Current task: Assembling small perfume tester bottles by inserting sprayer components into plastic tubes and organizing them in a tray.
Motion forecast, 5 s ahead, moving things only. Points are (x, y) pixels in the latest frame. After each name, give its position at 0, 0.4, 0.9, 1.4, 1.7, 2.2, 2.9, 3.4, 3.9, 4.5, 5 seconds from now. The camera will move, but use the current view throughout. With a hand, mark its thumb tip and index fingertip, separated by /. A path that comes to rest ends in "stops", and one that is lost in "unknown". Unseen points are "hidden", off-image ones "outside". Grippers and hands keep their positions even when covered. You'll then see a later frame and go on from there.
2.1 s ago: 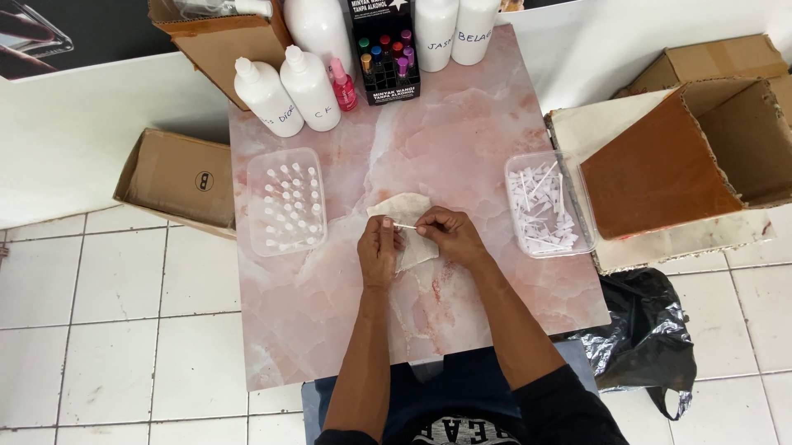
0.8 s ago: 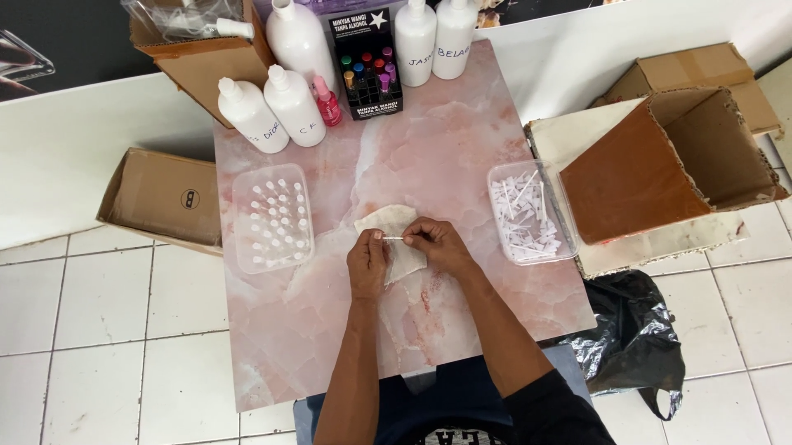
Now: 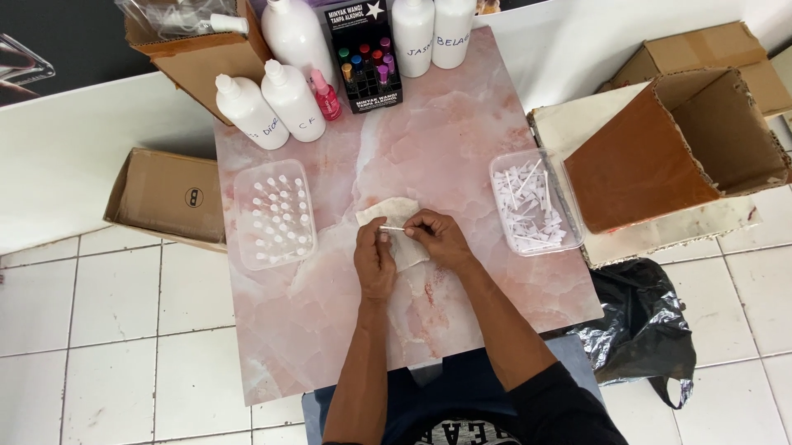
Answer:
white cotton swab: (394, 229) (397, 232) (414, 223) (410, 228) (412, 229) (412, 225) (411, 228) (413, 223) (412, 230) (439, 231) (417, 226)
small clear tester vial: (381, 231) (383, 236) (404, 234) (399, 237) (402, 237) (398, 239) (397, 238) (399, 234) (399, 238) (392, 231) (392, 229)
left hand: (379, 234)/(385, 220) (376, 229)/(390, 236) (407, 235)/(403, 228) (408, 238)/(402, 230) (407, 236)/(406, 224) (404, 237)/(404, 225) (401, 236)/(405, 227) (408, 235)/(406, 224) (407, 236)/(409, 229) (393, 231)/(391, 218) (392, 229)/(392, 219)
right hand: (406, 231)/(404, 232) (405, 234)/(404, 231) (408, 221)/(412, 211) (408, 223)/(403, 219) (410, 227)/(405, 222) (417, 219)/(417, 216) (409, 226)/(410, 228) (420, 217)/(423, 216) (410, 224)/(412, 226) (440, 206)/(434, 201) (417, 225)/(412, 221)

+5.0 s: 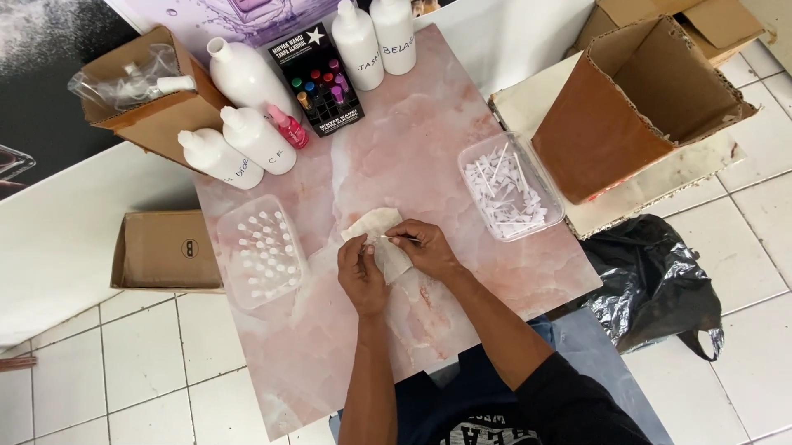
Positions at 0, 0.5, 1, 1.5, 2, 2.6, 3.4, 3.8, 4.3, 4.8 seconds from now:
white cotton swab: (391, 239) (389, 244) (386, 242) (393, 243) (388, 237) (383, 239) (367, 220) (341, 169) (331, 169) (331, 175)
small clear tester vial: (368, 247) (372, 251) (375, 250) (371, 250) (372, 250) (368, 251) (352, 226) (327, 173) stops
left hand: (367, 247)/(366, 237) (368, 249)/(371, 237) (371, 250)/(373, 240) (369, 248)/(370, 234) (375, 253)/(372, 238) (372, 250)/(368, 239) (362, 226)/(354, 216) (335, 175)/(322, 165) (326, 168)/(314, 162) (330, 170)/(323, 165)
right hand: (391, 237)/(385, 235) (390, 244)/(385, 242) (384, 246)/(384, 239) (391, 243)/(382, 241) (388, 232)/(387, 226) (396, 237)/(386, 229) (384, 219)/(378, 221) (357, 171)/(353, 171) (344, 174)/(340, 175) (341, 178)/(337, 179)

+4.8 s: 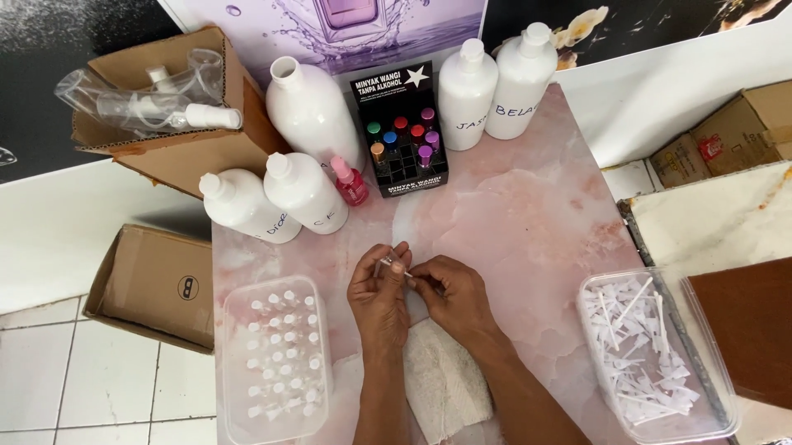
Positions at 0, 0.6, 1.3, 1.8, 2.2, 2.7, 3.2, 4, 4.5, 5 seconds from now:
white cotton swab: (400, 269) (404, 261) (406, 259) (405, 264) (403, 264) (404, 264) (395, 266) (396, 268) (389, 272) (431, 257)
small clear tester vial: (390, 260) (398, 257) (400, 256) (399, 258) (401, 262) (400, 262) (376, 256) (387, 257) (365, 262) (416, 266)
left hand: (401, 262)/(390, 250) (398, 258)/(391, 248) (399, 259)/(393, 240) (409, 262)/(391, 243) (419, 268)/(398, 254) (411, 268)/(395, 248) (376, 260)/(369, 242) (389, 263)/(379, 242) (372, 259)/(357, 251) (434, 271)/(412, 260)
right hand: (413, 277)/(407, 278) (420, 269)/(409, 271) (419, 269)/(408, 270) (416, 271)/(406, 274) (412, 270)/(404, 275) (416, 270)/(409, 274) (406, 279)/(400, 279) (403, 277)/(393, 274) (403, 281)/(394, 278) (430, 257)/(429, 255)

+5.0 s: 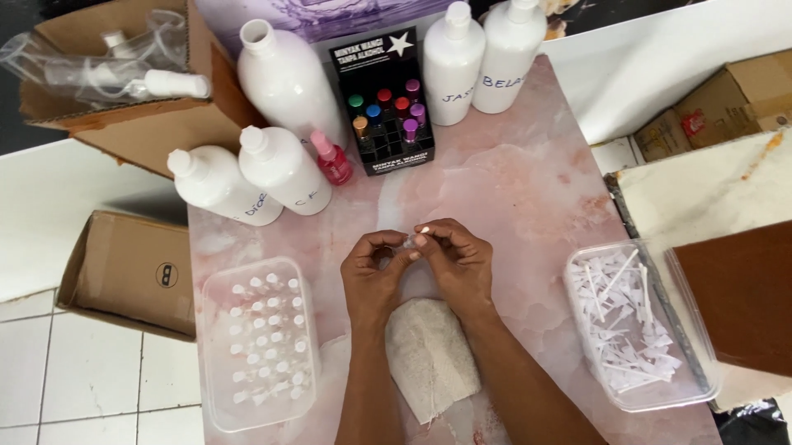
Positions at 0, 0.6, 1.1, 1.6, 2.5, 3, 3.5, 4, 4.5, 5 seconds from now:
white cotton swab: (418, 236) (434, 233) (427, 231) (429, 231) (445, 254) (445, 254) (445, 254) (445, 254) hidden hidden
left hand: (421, 251)/(399, 239) (423, 248)/(416, 238) (420, 246)/(413, 236) (422, 249)/(412, 235) (605, 337)/(610, 334) (616, 346)/(614, 339) (605, 338)/(624, 328) (538, 312)/(549, 307) (382, 252)/(381, 242) (415, 257)/(395, 247)
right hand: (418, 236)/(416, 234) (435, 222)/(431, 222) (428, 233)/(428, 225) (432, 235)/(433, 228) (619, 330)/(615, 324) (610, 352)/(605, 344) (641, 330)/(624, 338) (626, 319)/(635, 296) (412, 229)/(417, 217) (402, 238)/(406, 229)

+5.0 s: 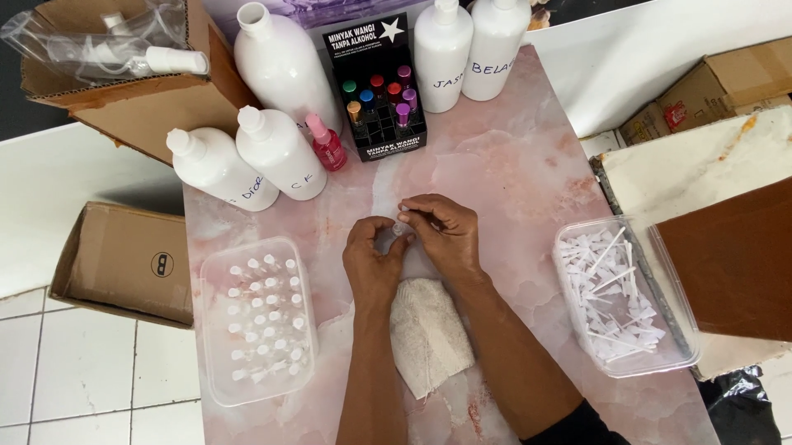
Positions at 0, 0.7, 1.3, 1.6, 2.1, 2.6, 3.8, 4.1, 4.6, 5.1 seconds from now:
small clear tester vial: (400, 230) (393, 223) (393, 216) (379, 216) (385, 217) (398, 214) (374, 233) (368, 235) (350, 231) (343, 230)
white vial stopper with stem: (402, 214) (399, 211) (399, 204) (394, 206) (398, 208) (402, 203) (376, 220) (368, 226) (348, 223) (340, 224)
left hand: (411, 236)/(392, 226) (397, 227)/(394, 213) (393, 223)/(390, 208) (386, 219)/(371, 207) (399, 221)/(383, 206) (400, 220)/(388, 212) (390, 226)/(381, 220) (383, 230)/(373, 221) (364, 226)/(349, 222) (354, 226)/(340, 221)
right hand: (398, 214)/(402, 205) (397, 211)/(398, 204) (399, 211)/(402, 207) (401, 208)/(404, 202) (409, 199)/(403, 203) (405, 204)/(404, 197) (382, 223)/(380, 222) (377, 228)/(370, 224) (375, 234)/(357, 216) (352, 232)/(342, 220)

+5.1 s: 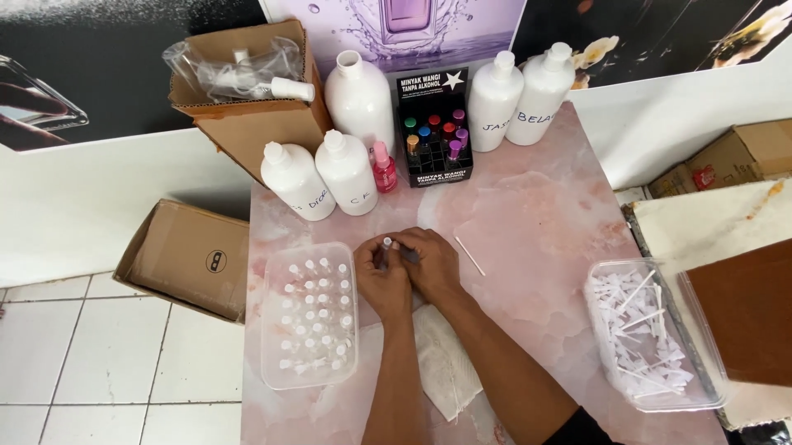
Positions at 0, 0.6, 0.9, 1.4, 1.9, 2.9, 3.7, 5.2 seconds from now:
small clear tester vial: (387, 247) (373, 230) (368, 229) (369, 231) (369, 231) (369, 231) (369, 231) hidden
white vial stopper with stem: (387, 241) (370, 222) (367, 223) (368, 226) (368, 226) (368, 226) (368, 226) hidden
left hand: (397, 245)/(385, 239) (400, 233)/(366, 230) (407, 235)/(370, 230) (413, 245)/(383, 237) (478, 307)/(463, 281) outside outside outside/(781, 222)
right hand: (394, 251)/(387, 239) (385, 235)/(371, 220) (378, 237)/(370, 219) (400, 251)/(388, 236) (460, 301)/(453, 287) outside outside (738, 286)/(739, 280)

